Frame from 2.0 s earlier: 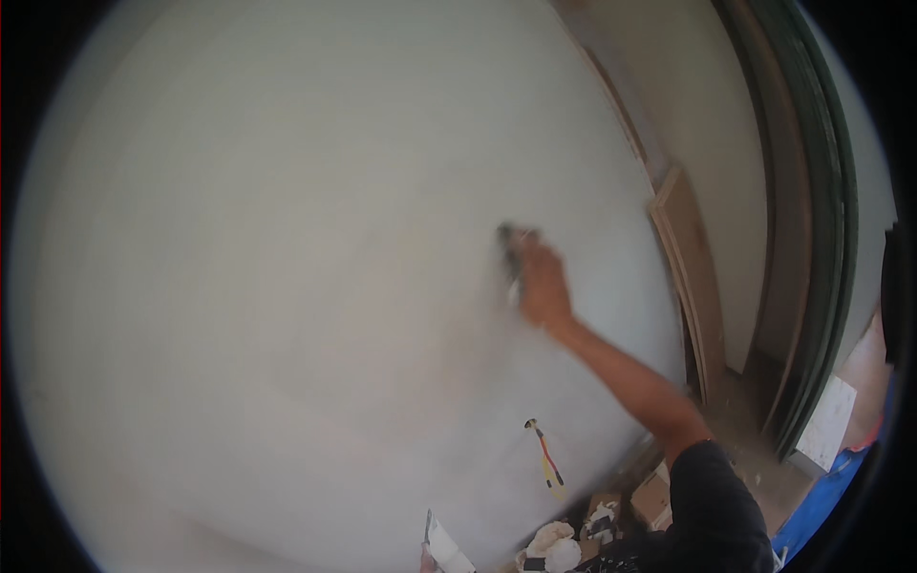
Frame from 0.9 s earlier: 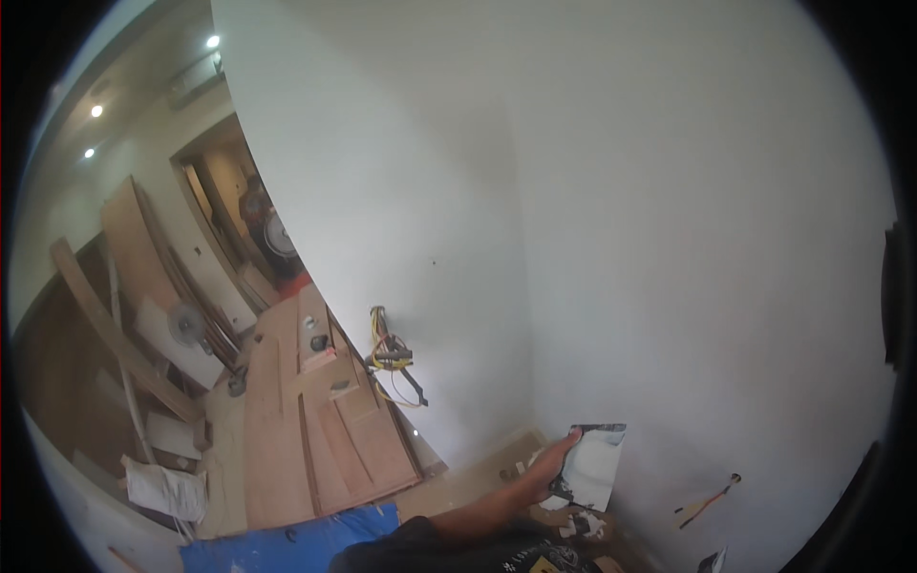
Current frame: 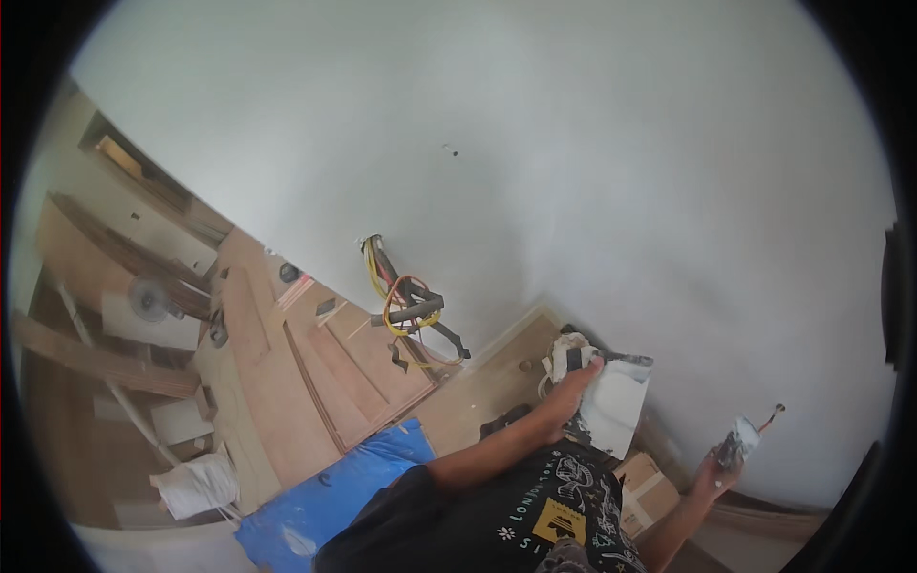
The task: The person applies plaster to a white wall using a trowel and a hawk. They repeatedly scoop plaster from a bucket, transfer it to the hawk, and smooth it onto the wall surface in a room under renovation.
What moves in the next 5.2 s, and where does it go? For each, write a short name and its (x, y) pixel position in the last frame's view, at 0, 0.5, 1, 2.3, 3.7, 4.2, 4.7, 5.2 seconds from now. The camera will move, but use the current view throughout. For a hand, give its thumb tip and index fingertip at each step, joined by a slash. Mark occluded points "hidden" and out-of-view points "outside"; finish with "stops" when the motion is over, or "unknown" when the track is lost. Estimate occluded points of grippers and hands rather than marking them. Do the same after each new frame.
small dark metal plaster scraper: (735, 446) (668, 393) (725, 431) hidden hidden hidden hidden hidden
flat metal hawk with white plaster: (613, 403) (629, 356) (683, 389) (662, 350) (711, 483) outside hidden (773, 535)
left hand: (596, 357)/(617, 372) (636, 310)/(649, 335) (708, 337)/(703, 362) (679, 325)/(691, 333) (719, 468)/(729, 452) outside/(752, 554) unknown
right hand: (733, 452)/(734, 442) (664, 426)/(663, 400) (712, 459)/(716, 432) unknown

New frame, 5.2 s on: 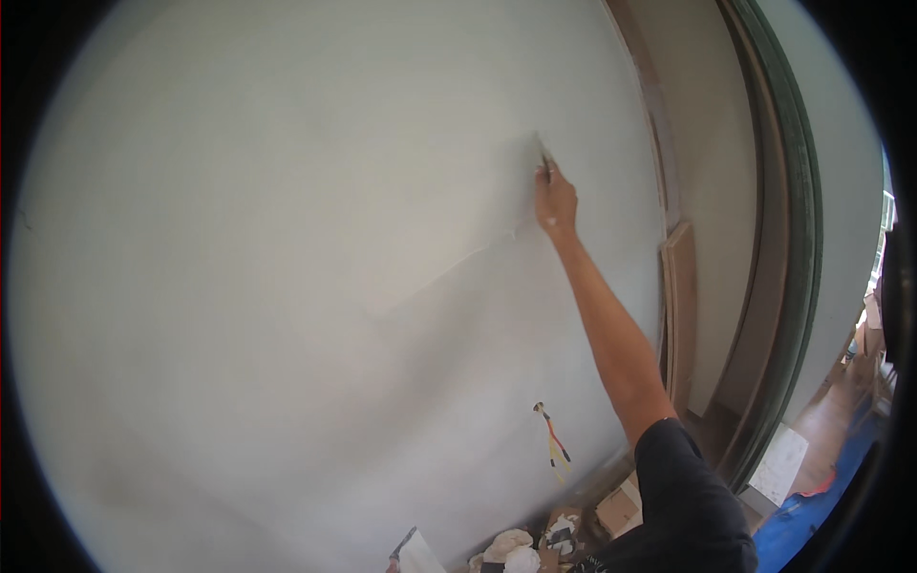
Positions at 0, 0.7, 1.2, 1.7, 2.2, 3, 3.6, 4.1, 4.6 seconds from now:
small dark metal plaster scraper: (543, 155) (323, 333) (357, 417) (420, 497) (551, 277) (518, 272) (387, 359) (378, 439) (557, 315)
flat metal hawk with white plaster: (417, 554) outside (376, 565) (399, 503) (378, 542) (382, 545) (370, 558) outside (392, 564)
left hand: (411, 542)/(420, 529) outside/(354, 563) (348, 557)/(366, 547) (373, 486)/(396, 488) (363, 540)/(370, 527) (369, 537)/(375, 528) (348, 551)/(363, 548) outside/(360, 567) (372, 557)/(382, 550)
right hand: (543, 167)/(549, 153) (325, 355)/(323, 324) (379, 427)/(357, 417) (433, 505)/(416, 506) (549, 290)/(553, 279) (517, 284)/(521, 263) (401, 376)/(381, 353) (405, 440)/(378, 431) (553, 326)/(558, 315)

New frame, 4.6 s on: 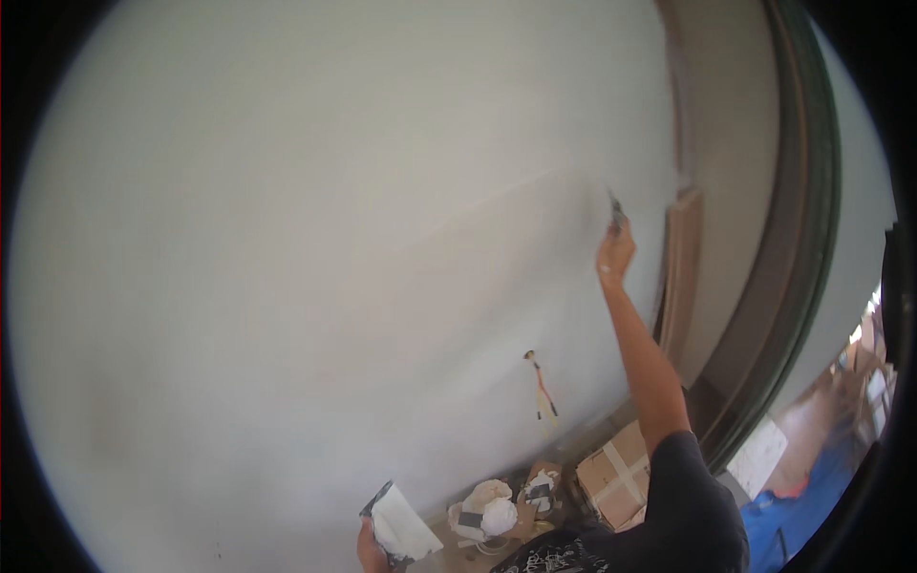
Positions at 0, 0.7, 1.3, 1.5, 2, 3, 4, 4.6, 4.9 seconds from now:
small dark metal plaster scraper: (616, 212) (615, 181) (471, 223) (415, 248) (356, 373) (592, 247) (423, 292) (422, 397) (444, 450)
flat metal hawk with white plaster: (400, 524) (411, 510) (390, 521) (372, 541) (364, 553) (410, 524) (389, 529) (388, 525) (416, 473)
left hand: (373, 515)/(386, 505) (396, 504)/(395, 491) (359, 509)/(378, 501) (336, 534)/(356, 525) (330, 548)/(348, 537) (419, 526)/(393, 508) (358, 516)/(378, 508) (352, 513)/(375, 500) (385, 452)/(411, 458)
right hand: (611, 222)/(615, 213) (610, 195)/(616, 177) (474, 251)/(478, 212) (416, 278)/(415, 236) (380, 378)/(351, 365) (591, 262)/(600, 240) (434, 321)/(418, 282) (445, 405)/(429, 391) (455, 463)/(436, 457)

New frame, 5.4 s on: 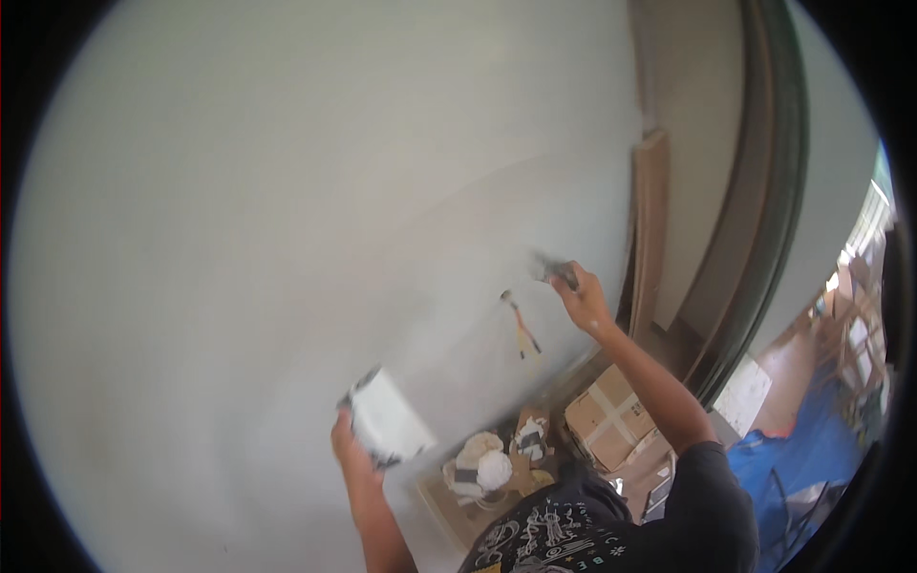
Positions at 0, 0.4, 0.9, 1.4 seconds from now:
small dark metal plaster scraper: (556, 271) (570, 181) (578, 174) (574, 157)
flat metal hawk with white plaster: (387, 420) (383, 500) (409, 472) (407, 477)
left hand: (344, 410)/(366, 400) (360, 482)/(369, 470) (393, 465)/(390, 454) (374, 467)/(385, 455)
right hand: (556, 283)/(550, 273) (569, 188)/(573, 178) (575, 189)/(581, 173) (571, 169)/(575, 152)

